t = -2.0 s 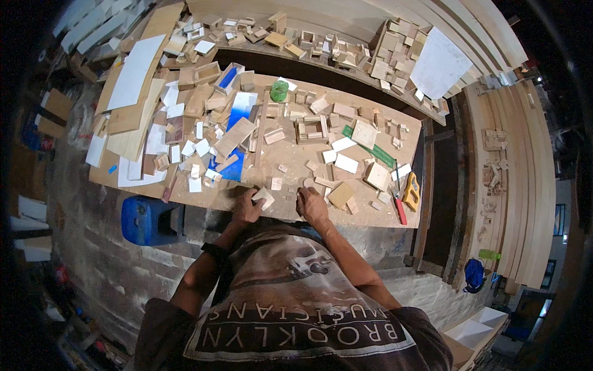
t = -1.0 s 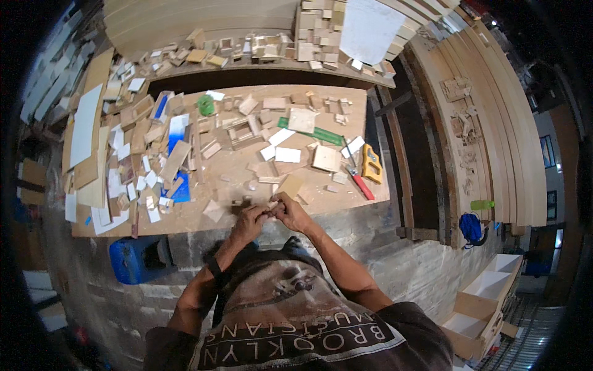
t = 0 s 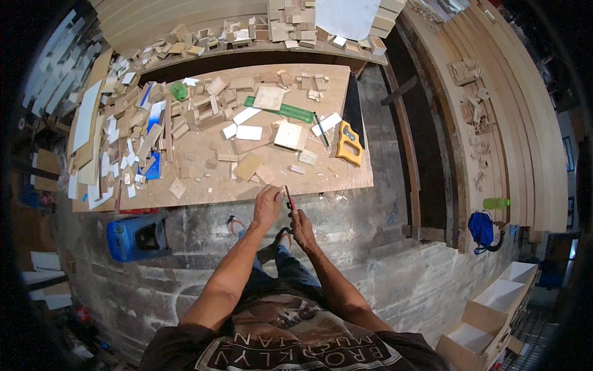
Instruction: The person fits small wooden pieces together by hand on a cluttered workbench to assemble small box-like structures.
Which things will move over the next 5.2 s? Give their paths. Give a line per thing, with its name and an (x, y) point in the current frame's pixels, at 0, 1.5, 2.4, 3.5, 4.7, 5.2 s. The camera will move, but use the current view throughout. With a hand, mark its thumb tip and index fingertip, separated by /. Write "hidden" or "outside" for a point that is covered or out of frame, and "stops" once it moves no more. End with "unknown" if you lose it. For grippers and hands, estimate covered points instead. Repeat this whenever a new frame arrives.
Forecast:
red utility knife: (292, 204) (296, 200) (302, 171) stops
tiny wooden stick: (281, 192) (282, 190) hidden (208, 185) (214, 199) (194, 191)
left hand: (280, 194)/(281, 189) (280, 192)/(279, 188) (206, 184)/(202, 180) (213, 187)/(216, 178) (207, 200)/(217, 198) (193, 193)/(203, 189)
right hand: (293, 210)/(290, 216) (296, 207)/(298, 213) (232, 190)/(232, 183) (214, 184)/(210, 176) (220, 201)/(219, 194) (199, 195)/(196, 185)

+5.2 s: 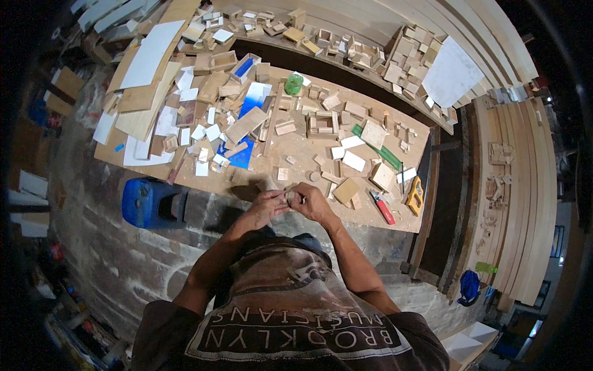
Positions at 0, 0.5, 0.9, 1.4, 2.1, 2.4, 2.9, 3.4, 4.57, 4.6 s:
small square wooden box: (264, 184) (264, 184) (264, 184) (264, 184) (263, 188) (284, 189) (298, 188) (293, 190) (296, 188) (297, 187)
left hand: (282, 196)/(289, 194) (291, 193)/(296, 192) (270, 199)/(273, 195) (273, 202)/(276, 197) (248, 201)/(251, 199) (256, 194)/(259, 192) (270, 191)/(273, 187) (278, 189)/(283, 184) (283, 189)/(290, 187) (284, 189)/(290, 187)
right hand: (292, 203)/(290, 191) (304, 192)/(304, 181) (318, 167)/(326, 167) (278, 197)/(278, 196) (274, 195)/(266, 183) (294, 185)/(289, 188) (298, 195)/(309, 185) (290, 204)/(299, 181) (295, 202)/(304, 180) (295, 201)/(304, 180)

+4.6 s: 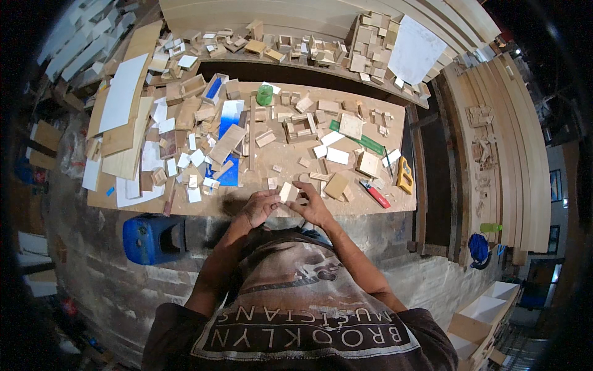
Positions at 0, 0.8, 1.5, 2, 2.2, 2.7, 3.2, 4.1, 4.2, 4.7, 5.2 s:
small square wooden box: (288, 193) (303, 199) (328, 186) (341, 178) (350, 171) (392, 133) (385, 132) (396, 131) stops
tiny wooden stick: hidden hidden hidden hidden hidden hidden hidden (372, 157) (373, 157) (381, 156) (387, 156)
left hand: (276, 198)/(282, 194) (288, 201)/(293, 198) (321, 187)/(322, 184) (332, 177)/(333, 174) (340, 171)/(340, 168) (342, 169)/(340, 166) (337, 172)/(336, 167) (369, 159)/(367, 156) (378, 161)/(377, 158) (365, 156)/(364, 164) (369, 163)/(368, 159)
right hand: (289, 206)/(293, 184) (301, 207)/(301, 189) (331, 194)/(330, 181) (344, 183)/(341, 173) (352, 177)/(348, 169) (392, 134)/(395, 130) (387, 137)/(389, 127) (381, 159)/(382, 147) (379, 168)/(378, 155) (399, 135)/(399, 130) (384, 156)/(381, 149)

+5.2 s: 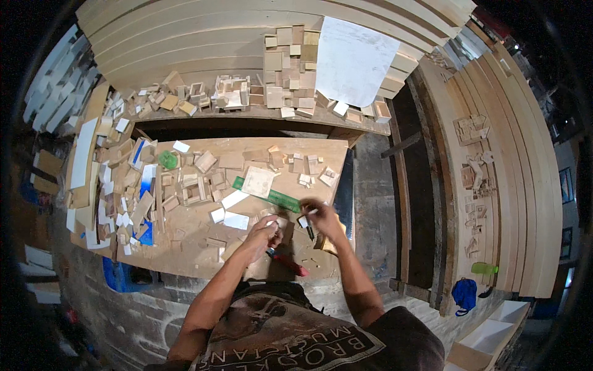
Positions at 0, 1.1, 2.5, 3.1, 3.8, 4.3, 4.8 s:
narrow rectangular wooden box: (170, 203) (170, 203) (170, 203) (174, 199) (169, 243) (177, 249) (176, 244)
left hand: (276, 225)/(280, 219) (293, 209)/(292, 203) (207, 254)/(203, 249) (177, 206)/(178, 192) (175, 254)/(169, 237) (184, 257)/(176, 241) (188, 255)/(177, 234)
right hand: (304, 213)/(303, 203) (325, 189)/(326, 186) (326, 179)/(329, 178) (319, 244)/(321, 241) (190, 253)/(186, 244) (195, 251)/(191, 243) (209, 262)/(208, 252)

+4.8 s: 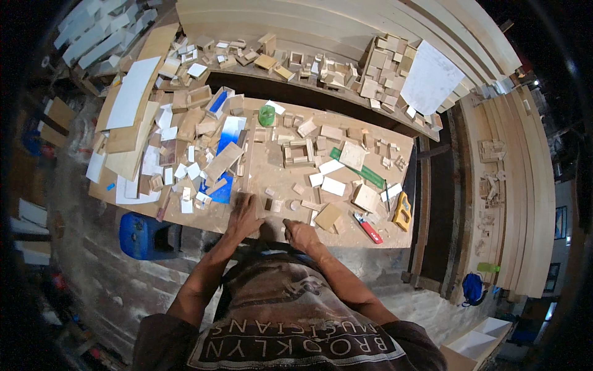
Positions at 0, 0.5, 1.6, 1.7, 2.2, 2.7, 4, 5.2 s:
left hand: (261, 220)/(253, 197) (257, 215)/(249, 212) (242, 213)/(242, 205) (243, 216)/(243, 207) (246, 221)/(247, 210) (244, 220)/(241, 206) (235, 219)/(229, 210) (195, 187)/(186, 179)
right hand: (288, 228)/(287, 218) (321, 134)/(319, 128) (265, 207)/(260, 201) (267, 210)/(261, 202) (267, 215)/(263, 213) (274, 217)/(273, 221) (269, 215)/(268, 204) (262, 215)/(262, 199)

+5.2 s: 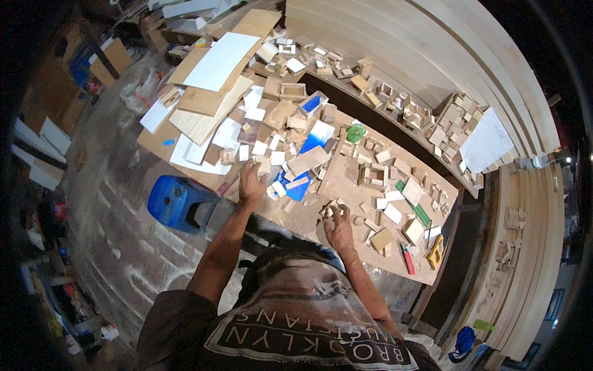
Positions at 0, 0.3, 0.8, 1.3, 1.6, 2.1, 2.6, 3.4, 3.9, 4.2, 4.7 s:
flat rectangular wooden board: (308, 160) (312, 160) (289, 145) (340, 199) (358, 217) (365, 229) (365, 228) (370, 240) (369, 239) (367, 250) (365, 249)
left hand: (266, 175)/(259, 163) (302, 174)/(297, 160) (273, 152)/(273, 152) (327, 212)/(327, 204) (299, 174)/(298, 160) (296, 169)/(296, 154) (285, 151)/(278, 148) (266, 138)/(264, 135) (278, 145)/(279, 131) (283, 139)/(285, 124) (295, 131)/(295, 127)
right hand: (327, 221)/(333, 206) (339, 234)/(345, 218) (342, 231)/(346, 218) (351, 192)/(350, 191) (373, 208)/(368, 208) (377, 223)/(374, 223) (376, 221)/(377, 218) (382, 234)/(385, 229) (379, 232)/(384, 226) (378, 244)/(383, 238) (373, 245)/(381, 238)

